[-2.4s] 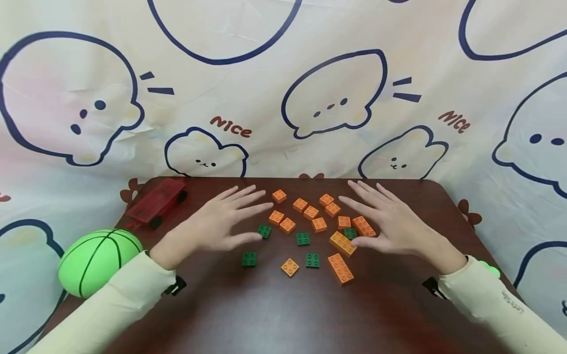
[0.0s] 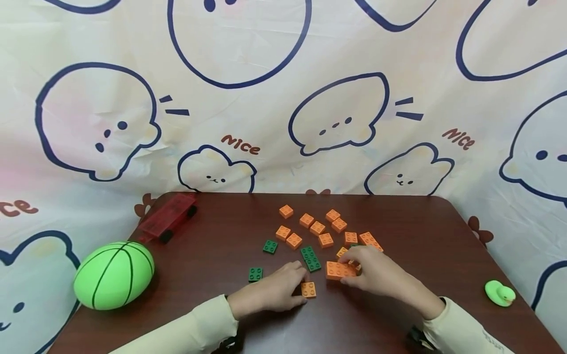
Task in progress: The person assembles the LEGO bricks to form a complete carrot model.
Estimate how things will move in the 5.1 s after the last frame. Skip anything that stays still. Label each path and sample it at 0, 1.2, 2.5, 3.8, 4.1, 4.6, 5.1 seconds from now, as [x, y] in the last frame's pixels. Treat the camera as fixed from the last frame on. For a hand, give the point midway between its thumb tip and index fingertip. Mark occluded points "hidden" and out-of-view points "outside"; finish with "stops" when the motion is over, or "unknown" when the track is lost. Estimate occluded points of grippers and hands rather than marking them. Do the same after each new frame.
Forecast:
long orange brick: [340, 270] [317, 279] [310, 283] stops
left hand: [302, 293] [302, 294] [304, 293] [303, 291] [304, 292] [303, 293] [321, 254]
right hand: [334, 273] [309, 282] [301, 287] stops

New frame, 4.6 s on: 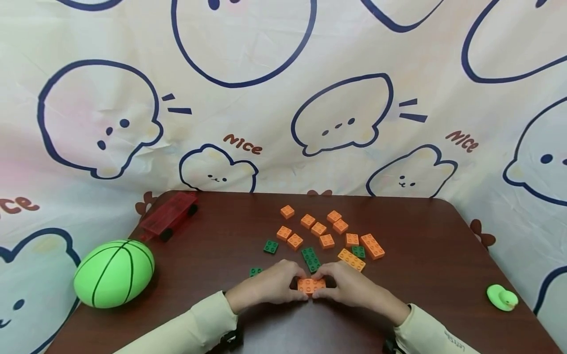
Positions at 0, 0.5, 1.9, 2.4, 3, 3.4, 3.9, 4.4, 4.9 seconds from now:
long yellow-orange brick: [351, 259] [351, 259] [328, 242] [308, 243] [293, 271] [292, 284] stops
left hand: [303, 294] [322, 255] [325, 244] [312, 244] [300, 275] [299, 287] stops

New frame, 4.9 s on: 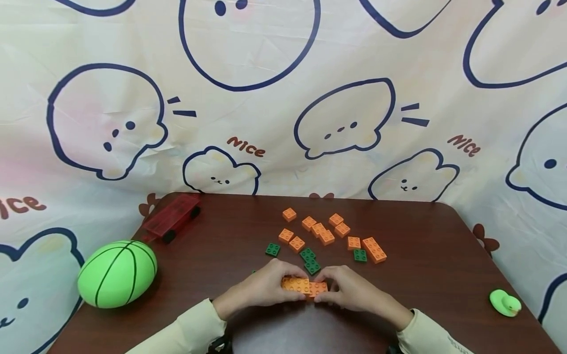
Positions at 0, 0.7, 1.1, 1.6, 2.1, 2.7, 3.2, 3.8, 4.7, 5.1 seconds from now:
right hand: [306, 292] [307, 292] [307, 292] [307, 292] [307, 292] [307, 293] [307, 292] [307, 292] [307, 291] [339, 250]

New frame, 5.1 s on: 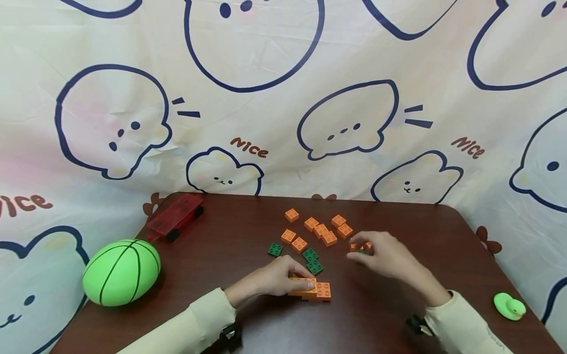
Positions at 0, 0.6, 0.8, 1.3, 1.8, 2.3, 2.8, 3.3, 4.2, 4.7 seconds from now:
long orange brick: [369, 246] [378, 246] [378, 246] [352, 259] [337, 284] [331, 288] stops
right hand: [342, 252] [375, 250] [373, 248] [341, 260] [322, 284] [316, 290] stops

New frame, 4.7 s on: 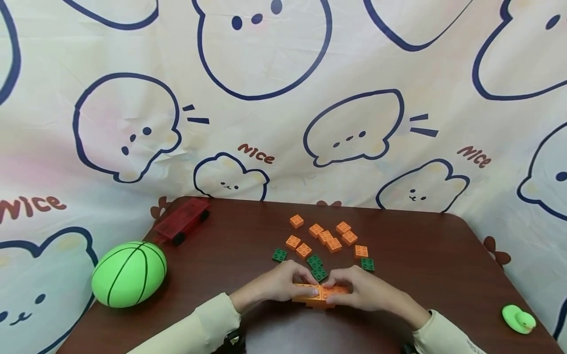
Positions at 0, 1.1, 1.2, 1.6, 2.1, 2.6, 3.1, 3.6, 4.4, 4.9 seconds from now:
small orange square brick: [293, 242] [293, 242] [293, 242] [293, 242] [294, 245] [296, 253] [297, 282] [298, 285] stops
left hand: [313, 291] [300, 253] [293, 243] [291, 243] [290, 246] [294, 254] [295, 284] [296, 288] [298, 290] [299, 284]

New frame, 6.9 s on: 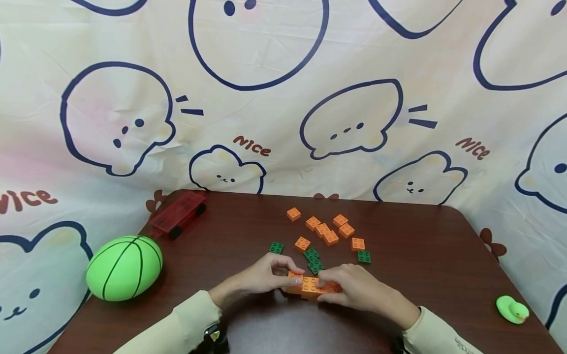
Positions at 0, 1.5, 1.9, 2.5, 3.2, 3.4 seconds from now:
small orange square brick: [302, 243] [302, 243] [301, 243] [308, 238] [342, 275] [339, 281]
left hand: [294, 281] [298, 279] [298, 279] [301, 280] [305, 286] [306, 286]
right hand: [313, 296] [303, 245] [291, 245] [297, 240] [331, 277] [328, 283]

